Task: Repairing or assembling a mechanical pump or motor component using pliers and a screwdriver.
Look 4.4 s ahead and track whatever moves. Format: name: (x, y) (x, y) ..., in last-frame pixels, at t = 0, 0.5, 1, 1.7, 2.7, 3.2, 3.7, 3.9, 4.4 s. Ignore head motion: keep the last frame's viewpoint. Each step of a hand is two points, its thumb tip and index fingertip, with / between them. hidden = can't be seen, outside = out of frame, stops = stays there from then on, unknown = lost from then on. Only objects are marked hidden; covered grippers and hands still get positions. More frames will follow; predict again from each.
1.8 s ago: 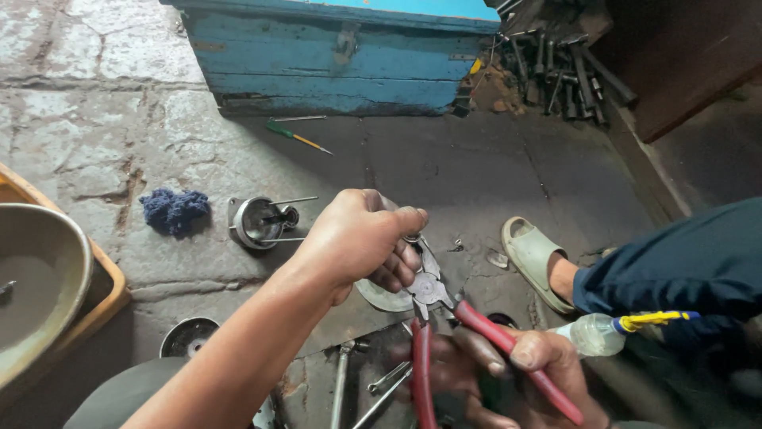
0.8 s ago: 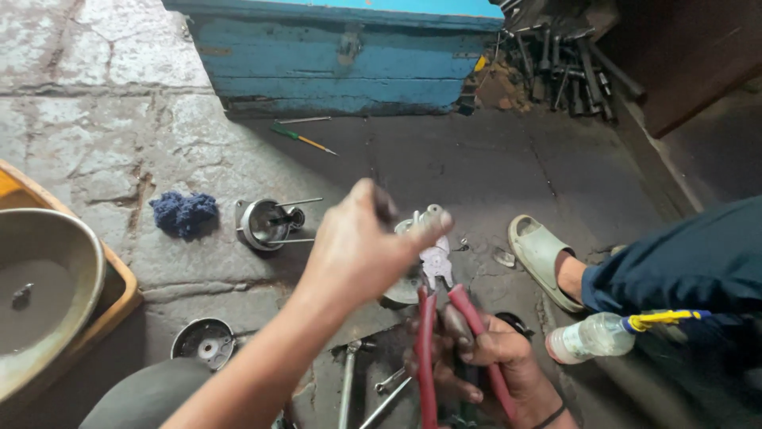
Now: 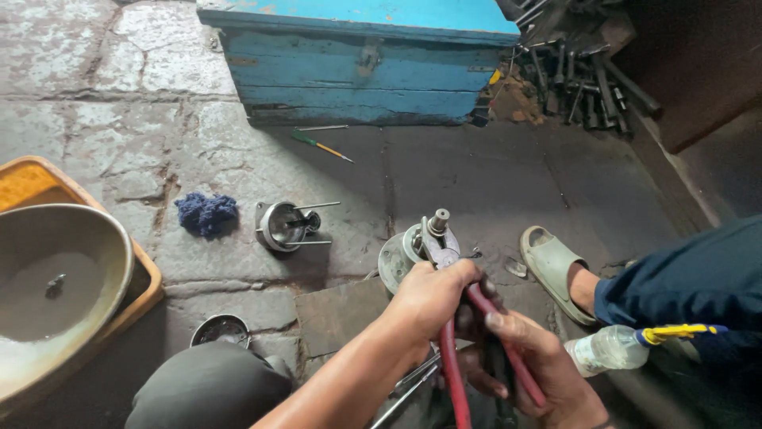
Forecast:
red-handled pliers: (460, 298) (457, 272) (486, 283) (500, 271) (492, 265) (487, 266) stops
motor shaft assembly with gear and round plate: (416, 249) (416, 249) (417, 255) (402, 275) (402, 274) (403, 271) (405, 267) (403, 268) (410, 269)
left hand: (474, 272)/(485, 292) (462, 250)/(475, 268) (452, 282)/(415, 248) (461, 272)/(455, 238) (427, 229)/(448, 230) (424, 231)/(446, 228) (430, 255)/(428, 223) stops
right hand: (492, 321)/(457, 321) (462, 392)/(526, 286) (508, 367)/(544, 293) (544, 333)/(534, 247) (550, 326)/(530, 244) (553, 327)/(530, 246) (550, 328)/(538, 245) stops

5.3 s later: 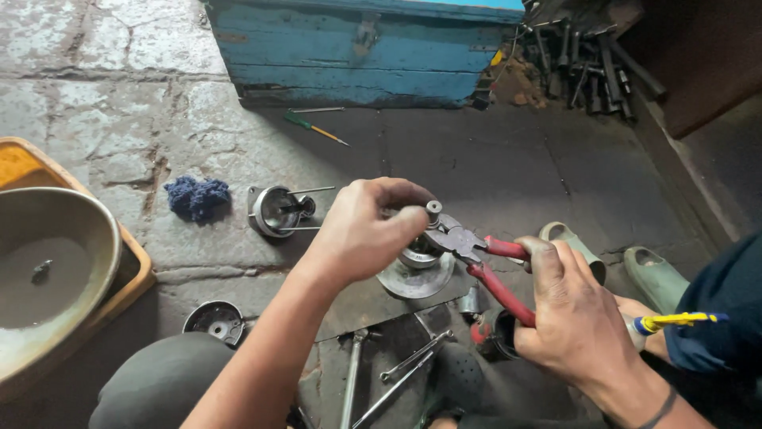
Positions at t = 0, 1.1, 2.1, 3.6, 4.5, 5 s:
red-handled pliers: (482, 256) (485, 255) (488, 261) (489, 264) (556, 225) (520, 231)
green-handled screwdriver: hidden hidden hidden hidden (649, 388) (606, 396)
left hand: (422, 222)/(428, 203) (428, 217)/(442, 212) (422, 225)/(434, 207) (438, 231)/(444, 208) (440, 226)/(436, 203) (439, 220)/(441, 199)
right hand: (495, 323)/(526, 242) (553, 327)/(551, 291) (551, 329)/(554, 296) (526, 351)/(544, 328) (619, 291)/(591, 312) (581, 317)/(569, 305)

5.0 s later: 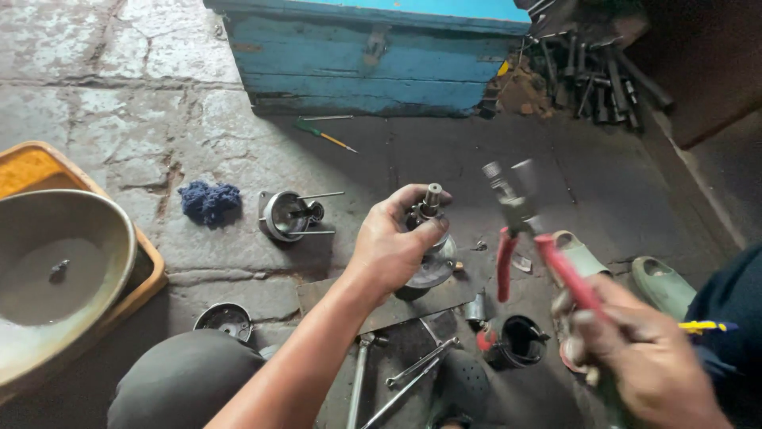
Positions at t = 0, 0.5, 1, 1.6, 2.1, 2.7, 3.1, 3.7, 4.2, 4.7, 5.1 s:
red-handled pliers: (527, 236) (588, 300) (530, 288) (530, 268) (483, 266) (497, 268) (525, 269) (495, 255) (500, 251) (499, 274) (495, 254)
motor shaft assembly with gear and round plate: (429, 241) (438, 241) (432, 248) (449, 252) (435, 249) (444, 252) (453, 259) (440, 243) (440, 242) (441, 254) (440, 238)
green-handled screwdriver: (612, 399) (549, 421) hidden hidden hidden hidden hidden hidden hidden hidden hidden
left hand: (449, 224)/(451, 203) (454, 227)/(455, 205) (452, 241)/(449, 211) (469, 269)/(462, 217) (463, 254)/(454, 223) (465, 279)/(459, 233) (467, 278)/(460, 239) (455, 245)/(440, 206) (466, 266)/(445, 211) (467, 271)/(455, 230) (464, 259)/(436, 213)
right hand: (588, 321)/(576, 309) (555, 305)/(539, 318) (502, 299)/(506, 306) (527, 310)/(536, 277) (500, 316)/(506, 257) (521, 317)/(518, 256) (537, 304)/(535, 256) (503, 301)/(513, 250) (512, 289)/(516, 251) (509, 307)/(514, 266) (504, 299)/(523, 260)

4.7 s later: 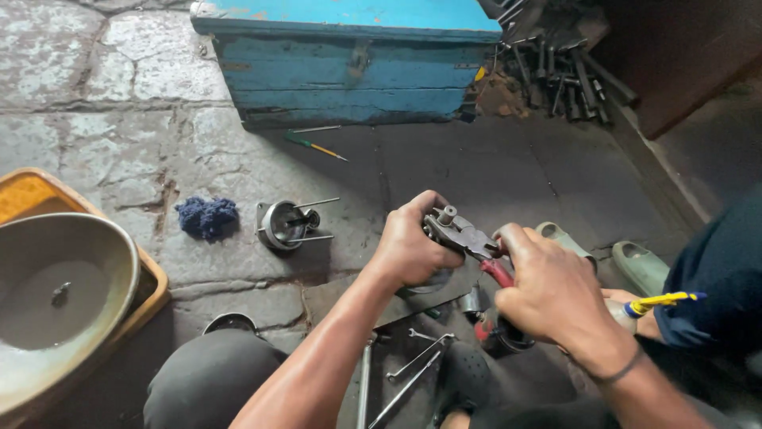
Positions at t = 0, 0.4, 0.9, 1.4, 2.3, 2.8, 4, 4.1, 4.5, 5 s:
red-handled pliers: (491, 255) (486, 238) (459, 276) (520, 221) (534, 210) (530, 215) (518, 237) (517, 237) (520, 240) (518, 235)
motor shaft assembly with gear and round plate: (437, 242) (435, 227) (415, 224) (449, 250) (476, 266) (474, 261) (446, 252) stops
left hand: (462, 255)/(448, 219) (459, 244)/(430, 205) (433, 228)/(412, 204) (464, 265)/(447, 221) (482, 291)/(475, 242) (489, 282)/(474, 239) (467, 206)/(463, 210) (471, 209)/(467, 213) (471, 213)/(467, 214) (475, 225)/(474, 225)
right hand: (503, 284)/(503, 247) (497, 278)/(512, 242) (469, 290)/(467, 259) (492, 231)/(483, 237) (502, 239)/(506, 244) (504, 227)/(497, 238) (509, 260)/(498, 222) (502, 263)/(491, 219) (513, 258)/(497, 203) (532, 249)/(508, 214)

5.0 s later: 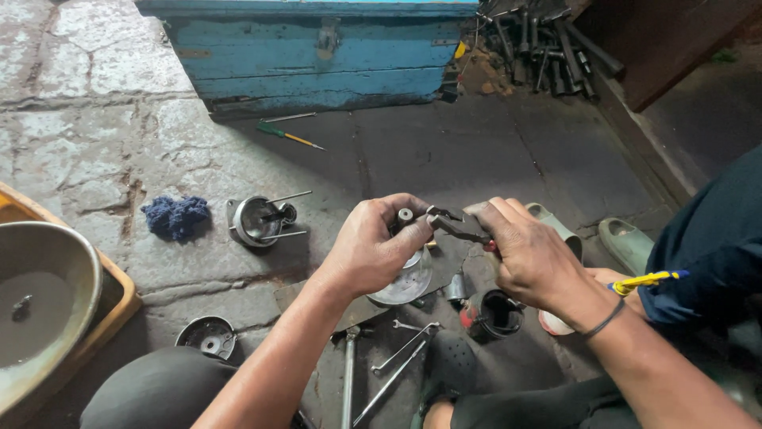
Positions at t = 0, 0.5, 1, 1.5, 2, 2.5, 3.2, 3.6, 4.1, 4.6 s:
red-handled pliers: (481, 234) (479, 242) (472, 243) (488, 234) (481, 238) (509, 234) (470, 235) stops
motor shaft assembly with gear and round plate: (404, 259) (391, 263) (389, 259) (393, 263) (392, 257) (393, 249) (388, 250) (391, 252) stops
small metal snap ring: (431, 214) (426, 225) (423, 213) (441, 226) (438, 221) (433, 211) (421, 208) stops
left hand: (431, 227)/(432, 226) (431, 235)/(427, 242) (421, 222)/(422, 228) (435, 230)/(430, 238) (430, 221)/(427, 225) (425, 210)/(424, 218) (417, 205)/(419, 216) (422, 208)/(421, 222) (423, 212)/(424, 227) (423, 218)/(428, 223)
right hand: (496, 248)/(469, 212) (492, 257)/(449, 215) (458, 260)/(447, 228) (452, 228)/(448, 239) (444, 227)/(442, 235) (515, 246)/(476, 225) (490, 276)/(484, 194) (479, 269)/(479, 197) (481, 263)/(478, 198) (485, 257)/(478, 211)

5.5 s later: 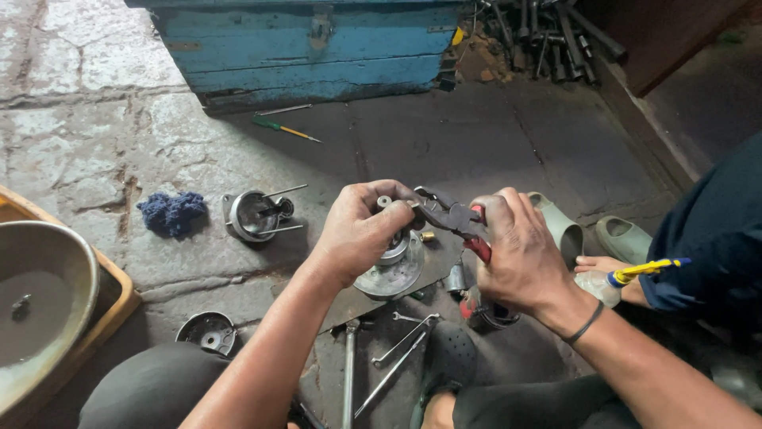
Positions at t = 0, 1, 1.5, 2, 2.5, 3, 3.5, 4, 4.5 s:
red-handled pliers: (476, 228) (460, 231) (458, 230) (429, 215) (431, 210) (445, 197) (449, 195) (454, 195) (426, 173)
motor shaft assembly with gear and round plate: (392, 247) (399, 262) (403, 267) (388, 253) (389, 249) (390, 251) (376, 241) (399, 248) (412, 273)
small metal snap ring: (420, 197) (419, 200) (417, 200) (382, 185) (383, 179) (394, 178) (398, 168) (418, 149) (392, 107)
left hand: (413, 208)/(420, 211) (453, 242)/(443, 207) (461, 244)/(446, 198) (432, 216)/(418, 193) (431, 208)/(415, 189) (433, 202)/(406, 179) (399, 198)/(390, 173) (450, 200)/(400, 155) (484, 225)/(447, 180)
right hand: (482, 242)/(477, 208) (462, 246)/(468, 218) (464, 256)/(460, 216) (445, 255)/(454, 192) (445, 238)/(454, 199) (484, 218)/(484, 179) (495, 229)/(497, 172) (477, 243)/(466, 205) (429, 228)/(423, 185)

